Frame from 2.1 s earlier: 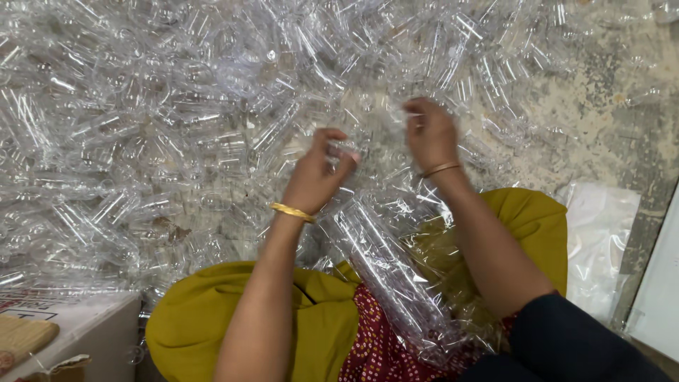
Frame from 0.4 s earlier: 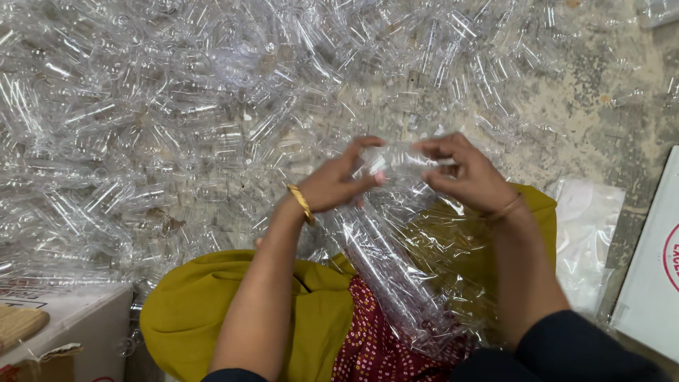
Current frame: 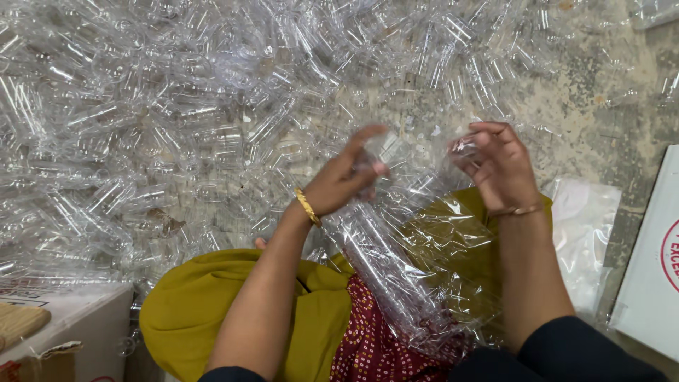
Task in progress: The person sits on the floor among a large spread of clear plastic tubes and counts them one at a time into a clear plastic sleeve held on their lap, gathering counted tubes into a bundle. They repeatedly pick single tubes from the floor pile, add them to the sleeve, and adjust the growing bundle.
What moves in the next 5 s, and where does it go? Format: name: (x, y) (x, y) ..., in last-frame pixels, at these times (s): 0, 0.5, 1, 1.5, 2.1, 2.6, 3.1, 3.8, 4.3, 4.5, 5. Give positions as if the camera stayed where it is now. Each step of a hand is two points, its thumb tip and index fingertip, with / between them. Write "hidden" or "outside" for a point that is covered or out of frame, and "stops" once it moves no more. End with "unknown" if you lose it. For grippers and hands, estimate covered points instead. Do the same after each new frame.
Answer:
stack of clear plastic tubes: (380, 157) (399, 142) (443, 140) (417, 141) (355, 145) (375, 121) (320, 79) (342, 87) (348, 88) (350, 91) (358, 91)
left hand: (383, 169)/(383, 129) (362, 143)/(382, 124) (378, 172)/(377, 158) (356, 150)/(351, 151) (355, 167)/(342, 133) (369, 161)/(351, 126) (344, 124)/(340, 134) (331, 122)/(347, 100) (362, 143)/(343, 91) (361, 149)/(350, 95) (366, 157)/(356, 100)
right hand: (476, 135)/(473, 124) (375, 186)/(386, 167) (388, 160)/(414, 145) (372, 164)/(401, 144) (452, 148)/(461, 123) (435, 159)/(433, 129) (430, 173)/(418, 148) (376, 194)/(376, 169) (382, 187)/(381, 166) (381, 185)/(375, 178) (383, 188)/(373, 185)

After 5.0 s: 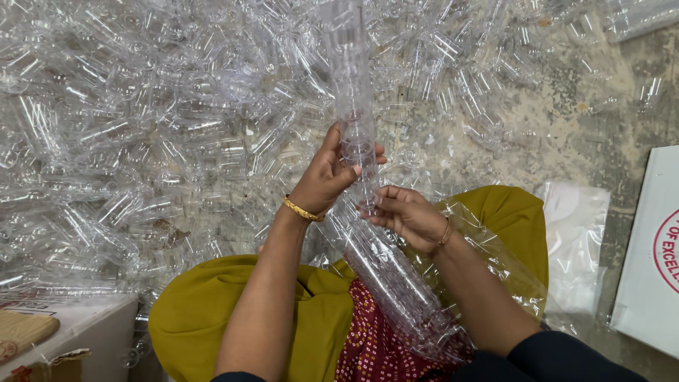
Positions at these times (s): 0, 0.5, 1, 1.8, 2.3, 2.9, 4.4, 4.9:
stack of clear plastic tubes: (354, 106) (342, 103) (329, 119) (335, 121) (340, 128) (338, 138) (342, 235) (355, 222)
single clear plastic tube: hidden hidden hidden hidden hidden hidden (412, 150) (393, 156)
left hand: (363, 168)/(352, 115) (359, 166)/(352, 117) (327, 124)/(326, 107) (334, 121)/(330, 107) (321, 117)/(315, 85) (312, 127)/(261, 66) (378, 158)/(386, 126) (391, 164)/(400, 135)
right hand: (380, 198)/(371, 196) (386, 189)/(385, 167) (362, 210)/(382, 170) (367, 210)/(384, 172) (364, 216)/(378, 181) (375, 221)/(386, 184) (428, 135)/(417, 138) (407, 150)/(400, 150)

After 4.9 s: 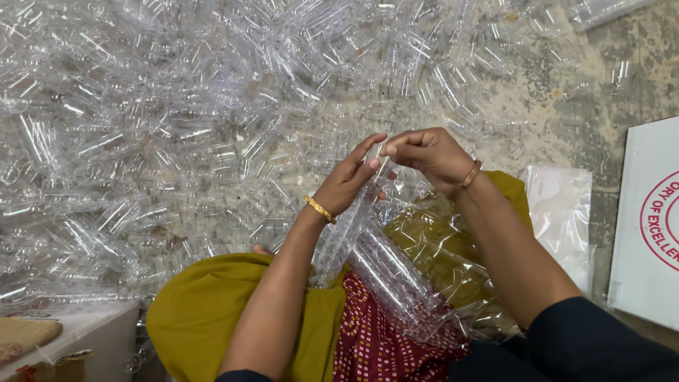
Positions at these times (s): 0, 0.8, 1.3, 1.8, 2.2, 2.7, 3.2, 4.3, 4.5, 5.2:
clear plastic sleeve with tube stacks: (419, 265) (419, 265) (419, 265) (419, 265) (419, 265) (419, 265) (419, 265) (417, 260) (416, 248) (398, 260)
stack of clear plastic tubes: (348, 221) (329, 192) (335, 193) (340, 197) (342, 214) (310, 208) (435, 121) (502, 260) (490, 250) hidden
left hand: (378, 161)/(385, 134) (328, 130)/(334, 112) (339, 130)/(347, 111) (351, 135)/(360, 114) (360, 142)/(370, 121) (285, 127)/(305, 104) (431, 234)/(429, 218) (538, 361)/(597, 323) (510, 330)/(561, 301) (239, 135)/(205, 105)
right hand: (393, 147)/(387, 149) (345, 273)/(337, 229) (347, 262)/(340, 234) (357, 224)/(359, 181) (376, 185)/(389, 138) (320, 277)/(320, 248) (441, 211)/(471, 181) (435, 276)/(437, 242) (491, 272)/(483, 251) (410, 59)/(420, 31)

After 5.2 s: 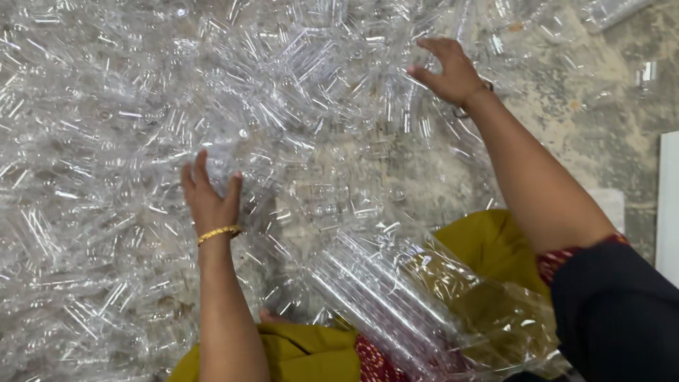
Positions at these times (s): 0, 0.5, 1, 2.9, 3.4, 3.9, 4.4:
stack of clear plastic tubes: hidden hidden (325, 201) (320, 196) (336, 218) (348, 206) (336, 196)
left hand: (238, 175)/(201, 150) (298, 202)/(288, 169) (333, 203)/(334, 172) (315, 177)/(306, 150) (358, 224)/(324, 174) (367, 212)/(337, 167) (355, 201)/(333, 178)
right hand: (406, 76)/(415, 43) (410, 151)/(419, 114) (417, 201)/(422, 170) (670, 110)/outside (394, 141)/(396, 135) (402, 147)/(402, 130) (359, 132)/(357, 99)

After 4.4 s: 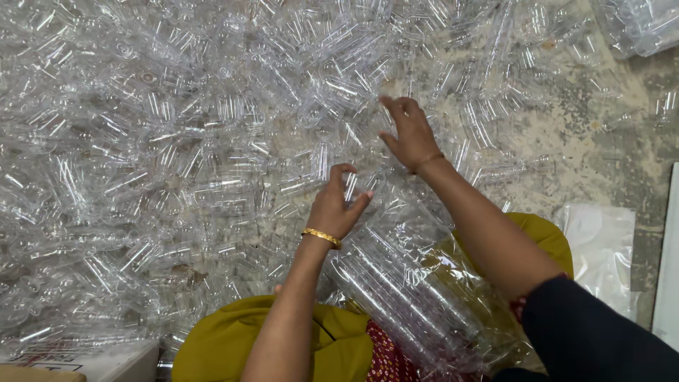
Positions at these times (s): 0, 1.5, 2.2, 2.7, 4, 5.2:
stack of clear plastic tubes: (352, 189) (331, 171) (327, 140) (366, 109) (351, 128) (403, 132)
left hand: (371, 196)/(351, 172) (324, 155)/(317, 132) (340, 182)/(306, 133) (346, 181)/(331, 134) (331, 135)/(341, 112) (382, 219)/(377, 137)
right hand: (382, 130)/(384, 98) (358, 110)/(359, 84) (366, 91)/(355, 59) (415, 44)/(415, 29) (367, 231)/(379, 183) (429, 154)/(430, 127)

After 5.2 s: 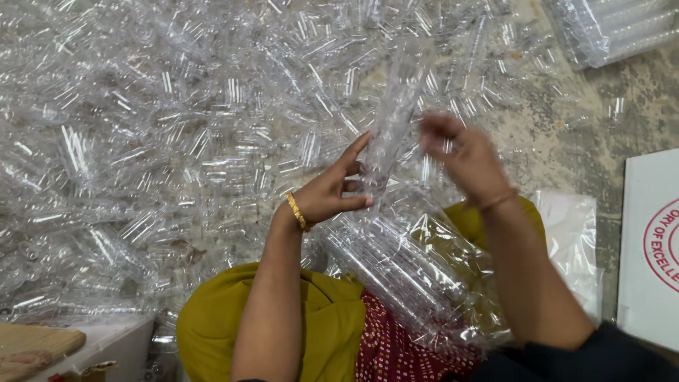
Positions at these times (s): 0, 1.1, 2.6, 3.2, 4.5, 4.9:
stack of clear plastic tubes: (393, 125) (408, 166) (420, 172) (426, 170) (356, 152) (300, 95)
single clear plastic tube: hidden hidden hidden hidden (406, 168) (386, 183)
left hand: (373, 205)/(369, 131) (369, 240)/(379, 168) (367, 258)/(378, 186) (364, 256)/(376, 186) (347, 212)/(338, 150) (340, 170)/(292, 108)
right hand: (416, 146)/(416, 124) (472, 107)/(459, 92) (483, 137)/(477, 97) (512, 137)/(505, 88) (413, 175)/(400, 150) (407, 189)/(407, 176)

